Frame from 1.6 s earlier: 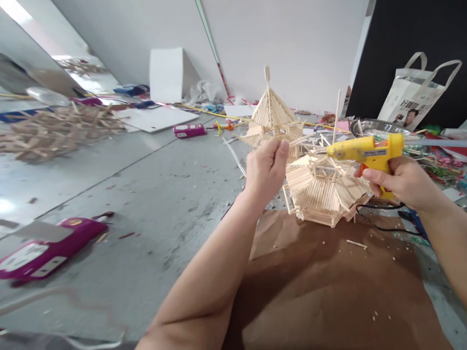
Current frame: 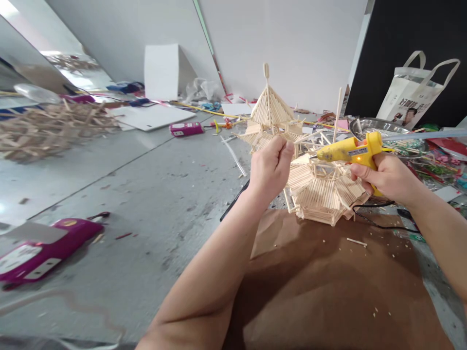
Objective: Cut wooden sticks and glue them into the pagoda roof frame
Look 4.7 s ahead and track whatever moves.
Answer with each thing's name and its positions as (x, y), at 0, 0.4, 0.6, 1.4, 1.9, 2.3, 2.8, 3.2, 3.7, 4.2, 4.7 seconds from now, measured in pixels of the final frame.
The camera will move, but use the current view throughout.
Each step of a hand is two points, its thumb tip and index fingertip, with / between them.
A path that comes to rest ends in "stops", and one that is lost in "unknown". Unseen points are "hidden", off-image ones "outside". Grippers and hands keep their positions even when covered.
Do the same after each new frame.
yellow hot glue gun: (358, 152) (358, 152) (361, 153) (378, 153) (378, 153) (381, 153) (389, 158) (379, 158) (372, 157) stops
short wooden stick: (304, 156) (305, 156) (307, 158) (311, 152) (312, 151) (314, 150) (319, 157) stops
left hand: (199, 151)/(196, 166) (199, 151)/(195, 166) (200, 152)/(196, 167) (203, 154)/(198, 170) (204, 155)/(195, 171) (206, 155)/(198, 172) (214, 162)/(203, 178) stops
right hand: (253, 173)/(262, 182) (255, 173)/(262, 181) (257, 174)/(264, 182) (271, 170)/(277, 178) (272, 171)/(279, 180) (275, 171)/(282, 180) (283, 172)/(286, 184) (276, 173)/(280, 183) (270, 172)/(274, 182) stops

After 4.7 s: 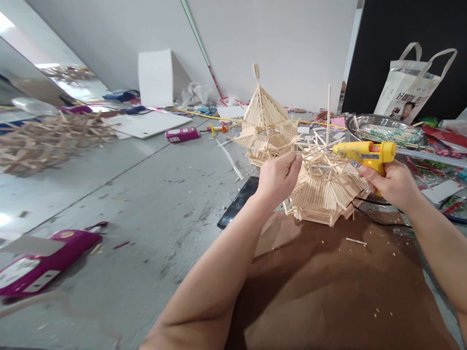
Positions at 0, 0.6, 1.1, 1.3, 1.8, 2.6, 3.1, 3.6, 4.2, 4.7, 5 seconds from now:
yellow hot glue gun: (369, 154) (431, 158) (393, 186) (393, 187) hidden hidden hidden hidden hidden hidden hidden
right hand: (265, 174)/(270, 181) (318, 163)/(313, 168) (292, 185)/(300, 199) (295, 176)/(301, 182) (235, 161)/(238, 152) (230, 158)/(236, 155) stops

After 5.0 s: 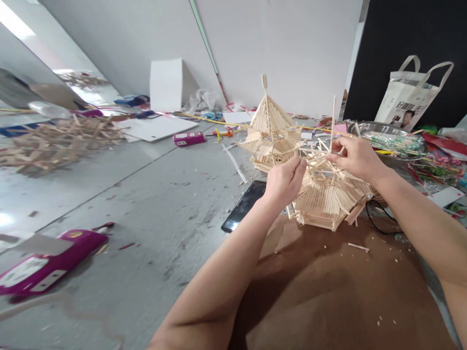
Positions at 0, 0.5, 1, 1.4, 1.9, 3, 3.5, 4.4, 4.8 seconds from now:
left hand: (212, 167)/(202, 182) (212, 168)/(201, 182) (211, 168)/(205, 183) (207, 167)/(207, 182) (208, 170)/(206, 183) (209, 170)/(206, 183) (209, 171)/(206, 183) (192, 167)/(193, 178) (201, 175)/(200, 178)
right hand: (235, 163)/(239, 161) (236, 161)/(238, 160) (236, 161)/(237, 160) (236, 161)/(238, 160) (236, 161)/(238, 161) (236, 161)/(238, 160) (236, 161)/(239, 161) (263, 148)/(262, 150) (260, 154)/(256, 165)

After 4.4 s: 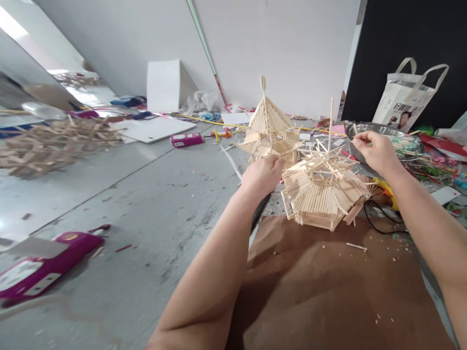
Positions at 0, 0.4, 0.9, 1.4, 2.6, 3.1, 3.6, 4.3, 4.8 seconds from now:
unfinished stick pagoda with central pole: (325, 193) (328, 192) (334, 190) (331, 190) (329, 190) (337, 197) stops
left hand: (191, 167)/(191, 178) (200, 175)/(198, 178) (203, 172)/(202, 177) (192, 161)/(202, 171) (173, 155)/(196, 159) (173, 154)/(175, 148) (235, 205)/(238, 189) (251, 204)/(256, 204) (259, 218)/(259, 213)
right hand: (260, 148)/(260, 150) (258, 155)/(254, 165) (257, 159)/(252, 163) (263, 163)/(258, 167) (263, 193)/(251, 179) (284, 211)/(284, 213) (270, 233)/(263, 233) (276, 223)/(274, 224) (281, 236)/(282, 241)

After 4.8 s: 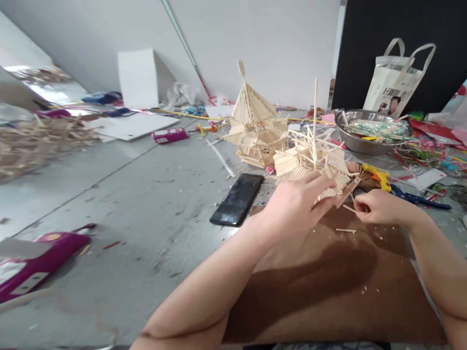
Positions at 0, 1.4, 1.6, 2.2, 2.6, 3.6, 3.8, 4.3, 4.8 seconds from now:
short wooden stick: (350, 208) (303, 136) (303, 137) (303, 136) (355, 214) (346, 239) (348, 240) (328, 235) (328, 235)
long wooden stick: (346, 201) (346, 201) (346, 201) (346, 201) (346, 201) (359, 208) (361, 208) (387, 212) hidden
left hand: (240, 200)/(240, 195) (199, 153)/(202, 161) (201, 153)/(204, 162) (201, 152)/(202, 162) (252, 221)/(246, 228) (244, 238)/(239, 238) (246, 240)/(240, 237) (253, 232)/(251, 232) (241, 217)/(250, 208)
right hand: (267, 219)/(268, 223) (237, 142)/(235, 143) (234, 144)/(233, 144) (238, 147)/(235, 150) (270, 195)/(271, 198) (273, 219)/(269, 220) (273, 221)/(268, 219) (315, 225)/(317, 229) (303, 215)/(302, 212)

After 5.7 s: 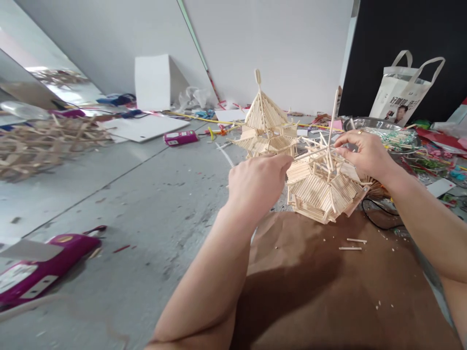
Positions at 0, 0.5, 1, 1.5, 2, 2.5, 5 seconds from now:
long wooden stick: (299, 157) (294, 160) (289, 162) (292, 164) (294, 163) (295, 162) (308, 169)
left hand: (192, 172)/(196, 172) (193, 172)/(197, 174) (198, 171)/(199, 173) (205, 170)/(204, 170) (208, 165)/(205, 172) stops
right hand: (245, 156)/(241, 156) (243, 158)/(238, 158) (238, 158)/(230, 156) (237, 159)/(229, 157) (237, 158)/(229, 157) (252, 158)/(243, 152) unknown

